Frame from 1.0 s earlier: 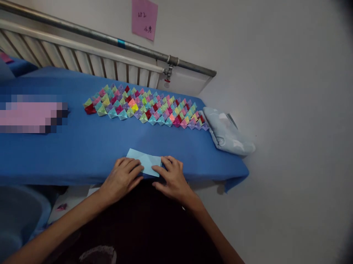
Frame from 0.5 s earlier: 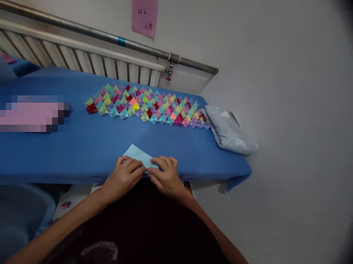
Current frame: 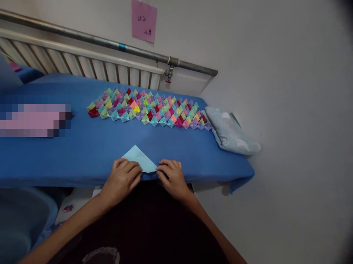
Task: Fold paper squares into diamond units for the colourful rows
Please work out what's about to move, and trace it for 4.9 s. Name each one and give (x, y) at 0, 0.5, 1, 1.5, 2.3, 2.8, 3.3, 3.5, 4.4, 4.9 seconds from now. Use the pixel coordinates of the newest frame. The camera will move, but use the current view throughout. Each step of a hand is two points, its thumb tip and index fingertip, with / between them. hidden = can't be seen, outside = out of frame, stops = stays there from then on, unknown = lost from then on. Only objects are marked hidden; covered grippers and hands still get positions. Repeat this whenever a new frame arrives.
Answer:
light blue origami paper: (140, 160) (139, 159) (137, 159) (138, 163) (147, 168) (147, 167) (148, 163) (147, 160) stops
left hand: (140, 171)/(143, 171) (141, 166)/(138, 169) (135, 169)/(144, 166) (141, 175)/(143, 170) (138, 165)/(144, 164) (136, 174)/(146, 171) (143, 172)/(147, 172) (144, 171)/(146, 171) (142, 165)/(141, 167) (137, 174)/(151, 169)
right hand: (158, 170)/(155, 170) (158, 165)/(158, 170) (158, 166)/(152, 161) (155, 174)/(149, 173) (148, 158)/(143, 148) (158, 172)/(150, 167) (160, 173)/(156, 170) (161, 170)/(157, 169) (161, 165)/(162, 165) (162, 165)/(158, 163)

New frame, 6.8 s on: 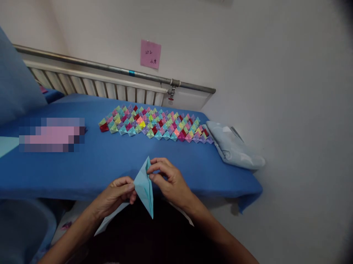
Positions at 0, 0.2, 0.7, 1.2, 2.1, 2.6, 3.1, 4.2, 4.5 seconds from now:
light blue origami paper: (145, 186) (149, 190) (151, 187) (147, 194) (145, 187) (150, 184) (153, 183) (155, 179) (154, 179)
left hand: (135, 183)/(132, 190) (139, 186)/(135, 192) (144, 173)/(145, 183) (146, 178)/(142, 185) (143, 177)/(137, 183) (150, 176)/(144, 181) (149, 184)/(148, 179) (144, 181)/(152, 182) (146, 183)/(149, 181)
right hand: (151, 174)/(147, 175) (152, 182)/(147, 186) (154, 184)/(149, 191) (150, 188)/(145, 192) (166, 176)/(159, 174) (150, 181)/(151, 168) (156, 177)/(156, 167) (163, 183)/(157, 179) (161, 188)/(159, 180)

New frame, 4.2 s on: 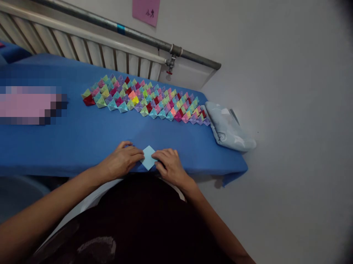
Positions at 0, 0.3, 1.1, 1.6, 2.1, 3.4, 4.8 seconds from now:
left hand: (137, 160)/(146, 161) (139, 161)/(142, 160) (140, 155)/(143, 156) (140, 152)/(139, 154) (140, 151)/(137, 155) (141, 159)/(151, 157) (144, 162)/(150, 155)
right hand: (157, 161)/(151, 157) (155, 166)/(153, 159) (156, 161)/(153, 158) (157, 153)/(157, 156) (158, 152)/(158, 157) (162, 153)/(157, 151) (153, 166)/(150, 154)

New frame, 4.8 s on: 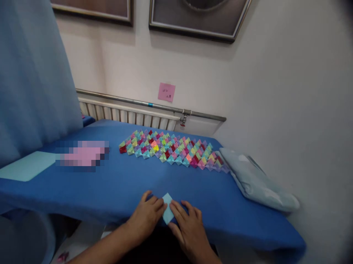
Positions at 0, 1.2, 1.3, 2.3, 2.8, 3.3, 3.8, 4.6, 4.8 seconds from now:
left hand: (160, 213)/(166, 205) (158, 206)/(162, 205) (158, 206)/(162, 206) (157, 203)/(157, 205) (160, 199)/(156, 202) (160, 200)/(155, 202) (157, 200)/(151, 201) (161, 200)/(163, 203) (163, 199)/(166, 200)
right hand: (170, 220)/(167, 203) (167, 222)/(167, 204) (168, 218)/(166, 206) (166, 204)/(165, 205) (165, 201)/(167, 206) (164, 202)/(166, 204) (164, 202)/(163, 197) (184, 204)/(180, 196) (186, 207)/(182, 200)

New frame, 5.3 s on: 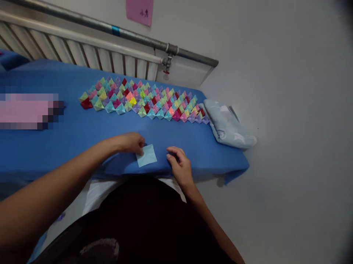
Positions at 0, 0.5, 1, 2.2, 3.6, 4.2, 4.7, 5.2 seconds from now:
light blue origami paper: (146, 155) (155, 143) (154, 149) (145, 161) (147, 157) stops
left hand: (143, 154)/(139, 151) (153, 147)/(144, 151) (150, 159)/(148, 154) (137, 165)/(142, 162) (140, 154)/(135, 158) (140, 157)/(145, 158) (144, 158)/(144, 156) (144, 157)/(143, 155)
right hand: (169, 154)/(166, 149) (153, 147)/(150, 145) (153, 151)/(151, 148) (151, 167)/(147, 161) (155, 158)/(157, 164) stops

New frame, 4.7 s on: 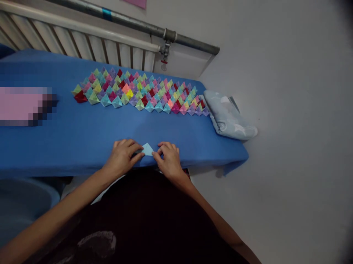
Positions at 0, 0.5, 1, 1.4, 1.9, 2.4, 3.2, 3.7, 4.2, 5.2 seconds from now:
left hand: (143, 152)/(143, 150) (143, 151)/(142, 149) (142, 150)/(142, 148) (142, 150)/(142, 148) (139, 150)/(138, 148) (132, 150)/(135, 148) (141, 163)/(145, 152) (134, 164)/(144, 154) (138, 157)/(143, 152) (145, 151)/(146, 150)
right hand: (154, 151)/(157, 157) (154, 151)/(157, 157) (154, 151)/(157, 157) (152, 151)/(148, 151) (146, 152)/(143, 148) (145, 153)/(145, 145) (150, 163)/(148, 152) (155, 164)/(151, 154) (154, 164)/(150, 154) (157, 152)/(152, 148)

